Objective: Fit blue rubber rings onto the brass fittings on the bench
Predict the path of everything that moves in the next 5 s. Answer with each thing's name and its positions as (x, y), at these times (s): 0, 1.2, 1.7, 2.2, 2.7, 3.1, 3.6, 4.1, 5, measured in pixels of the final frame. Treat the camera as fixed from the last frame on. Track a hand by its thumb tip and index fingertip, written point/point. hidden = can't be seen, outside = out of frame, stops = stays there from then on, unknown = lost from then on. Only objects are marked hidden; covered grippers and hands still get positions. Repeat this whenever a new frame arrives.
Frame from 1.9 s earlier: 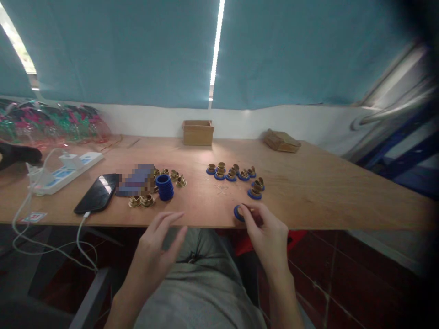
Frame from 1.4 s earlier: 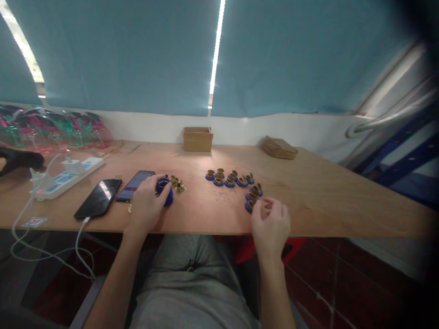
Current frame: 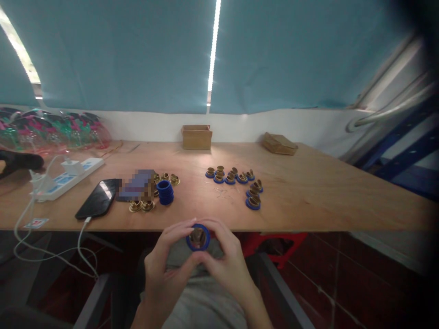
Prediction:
left hand: (200, 250)/(192, 231) (202, 252)/(199, 222) (192, 239)/(200, 225) (192, 239)/(198, 238) (195, 239)/(200, 240) (191, 234)/(196, 233) (193, 238)/(194, 227) (194, 239)/(195, 221) (191, 236)/(197, 229)
right hand: (197, 244)/(195, 225) (209, 239)/(202, 227) (210, 238)/(205, 229) (207, 241)/(204, 231) (210, 238)/(212, 222) (208, 235)/(206, 222) (207, 235)/(204, 245) (206, 234)/(203, 245) (210, 236)/(205, 237)

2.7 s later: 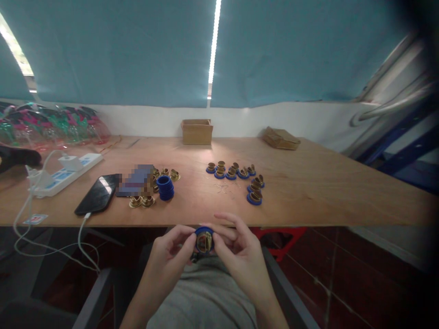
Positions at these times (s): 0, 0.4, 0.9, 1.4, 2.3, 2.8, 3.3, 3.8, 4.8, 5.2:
blue rubber ring: (204, 239) (199, 227) (199, 228) (198, 227) (201, 230) (193, 226) stops
brass fitting: (204, 241) (199, 234) (200, 231) (198, 229) (201, 230) (192, 223) stops
left hand: (196, 235)/(201, 236) (193, 229)/(197, 228) (194, 233)/(196, 223) (196, 234)/(196, 216) (192, 231)/(198, 224) (195, 233)/(189, 213) stops
right hand: (211, 233)/(214, 217) (209, 231)/(208, 217) (208, 230)/(205, 240) (208, 229)/(205, 240) (211, 231)/(206, 233) (218, 213)/(215, 210) (220, 185)/(223, 182) (220, 187)/(222, 182) (217, 187)/(222, 191) (215, 186)/(223, 192)

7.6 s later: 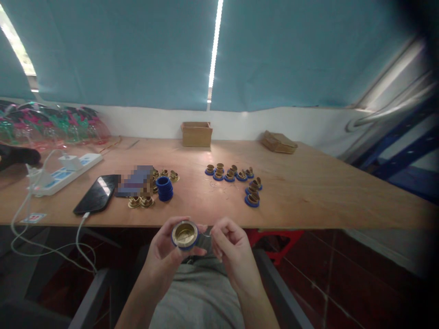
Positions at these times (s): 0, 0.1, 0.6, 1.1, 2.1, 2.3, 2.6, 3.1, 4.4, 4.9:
blue rubber ring: (185, 237) (186, 237) (189, 241) (190, 242) (195, 247) (196, 248) (197, 247) (202, 250) (187, 250) (184, 260)
brass fitting: (185, 234) (186, 234) (189, 238) (190, 239) (198, 247) (199, 248) (199, 247) (201, 250) (193, 251) (190, 260)
left hand: (185, 245)/(190, 221) (185, 244)/(189, 221) (189, 249)/(194, 225) (189, 252)/(193, 226) (204, 267)/(200, 233) (206, 267)/(202, 234) (207, 265)/(203, 233) (209, 267)/(207, 237) (200, 260)/(201, 241) (200, 271)/(197, 253)
right hand: (213, 225)/(216, 239) (212, 226)/(215, 241) (212, 235)/(207, 245) (211, 247)/(207, 247) (231, 240)/(221, 254) (227, 235)/(220, 253) (224, 233)/(219, 250) (217, 231)/(214, 253) (199, 258)/(196, 263) (196, 264)/(186, 268)

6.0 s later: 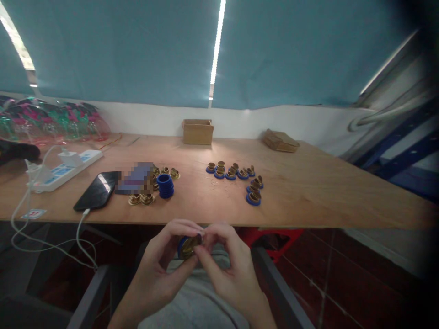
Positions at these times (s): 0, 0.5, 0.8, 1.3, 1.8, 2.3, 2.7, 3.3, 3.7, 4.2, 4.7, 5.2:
blue rubber ring: (186, 245) (193, 244) (195, 242) (201, 245) (196, 236) (251, 212) (245, 207) stops
brass fitting: (190, 247) (196, 245) (193, 241) (194, 248) (198, 232) (252, 209) (246, 204) stops
blue rubber ring: (164, 178) (164, 178) (164, 178) (164, 178) (164, 178) (164, 178) (164, 179) (149, 183) (145, 194) (144, 196) (175, 220) (194, 216)
brass fitting: (147, 198) (147, 198) (147, 198) (147, 198) (147, 198) (147, 198) (147, 198) (147, 198) (147, 198) (143, 199) (175, 220) (193, 214)
left hand: (197, 254)/(197, 237) (199, 251)/(208, 236) (200, 255)/(202, 229) (199, 259)/(203, 240) (198, 245)/(200, 225) (186, 231)/(190, 223) (169, 180)/(166, 170) (156, 184)/(149, 176) (153, 194)/(148, 187) (152, 196)/(146, 190) (179, 221)/(177, 212) (201, 218)/(196, 212)
right hand: (202, 247)/(203, 239) (202, 241)/(207, 240) (204, 236)/(207, 234) (205, 247)/(204, 242) (207, 232)/(205, 237) (257, 208)/(257, 207) (247, 211)/(248, 204) (216, 218)/(211, 214) (215, 218)/(210, 215) (216, 218)/(210, 216) (216, 218)/(210, 217) (210, 219)/(203, 219)

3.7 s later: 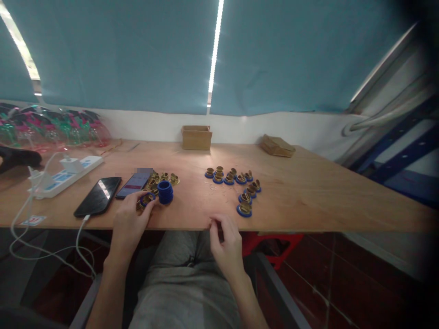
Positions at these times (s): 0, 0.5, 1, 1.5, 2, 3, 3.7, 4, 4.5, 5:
blue rubber ring: (146, 199) (144, 201) (175, 225) (194, 221) (193, 222) (193, 223) (194, 228) (194, 230) (201, 241) (203, 240)
brass fitting: (144, 204) (144, 204) (175, 224) (193, 219) (193, 219) (193, 220) (194, 223) (194, 227) (200, 237) (202, 235)
left hand: (154, 199)/(148, 193) (153, 201)/(146, 195) (179, 226)/(177, 217) (200, 222)/(196, 217) (197, 225)/(193, 216) (190, 231)/(189, 218) (188, 232)/(190, 228) (186, 233)/(186, 229) (195, 245)/(191, 246) (193, 243)/(193, 245)
right hand: (214, 222)/(210, 220) (215, 223)/(210, 221) (215, 223)/(209, 221) (210, 224)/(203, 224) (207, 229)/(196, 224) (208, 228)/(199, 227) (201, 234)/(197, 226) (201, 236)/(199, 234) (210, 240)/(206, 240) (212, 240)/(207, 242)

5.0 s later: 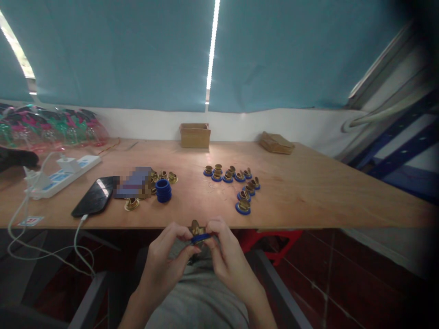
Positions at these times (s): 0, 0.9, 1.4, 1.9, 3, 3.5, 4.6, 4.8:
blue rubber ring: (200, 238) (198, 228) (195, 233) (194, 235) (189, 233) (191, 236) (184, 230) (182, 229)
brass fitting: (199, 233) (198, 233) (195, 237) (195, 230) (187, 225) (193, 234) (185, 226) (183, 225)
left hand: (191, 241)/(191, 243) (190, 237)/(187, 230) (193, 239)/(197, 231) (186, 236)/(191, 229) (192, 235)/(186, 219) (198, 241)/(189, 218) (189, 233)/(183, 216) (187, 231)/(181, 216)
right hand: (210, 237)/(204, 239) (206, 232)/(202, 227) (203, 233)/(200, 232) (197, 239)/(199, 220) (199, 238)/(193, 224) (205, 229)/(200, 224) (206, 227)/(203, 208) (207, 226)/(202, 208)

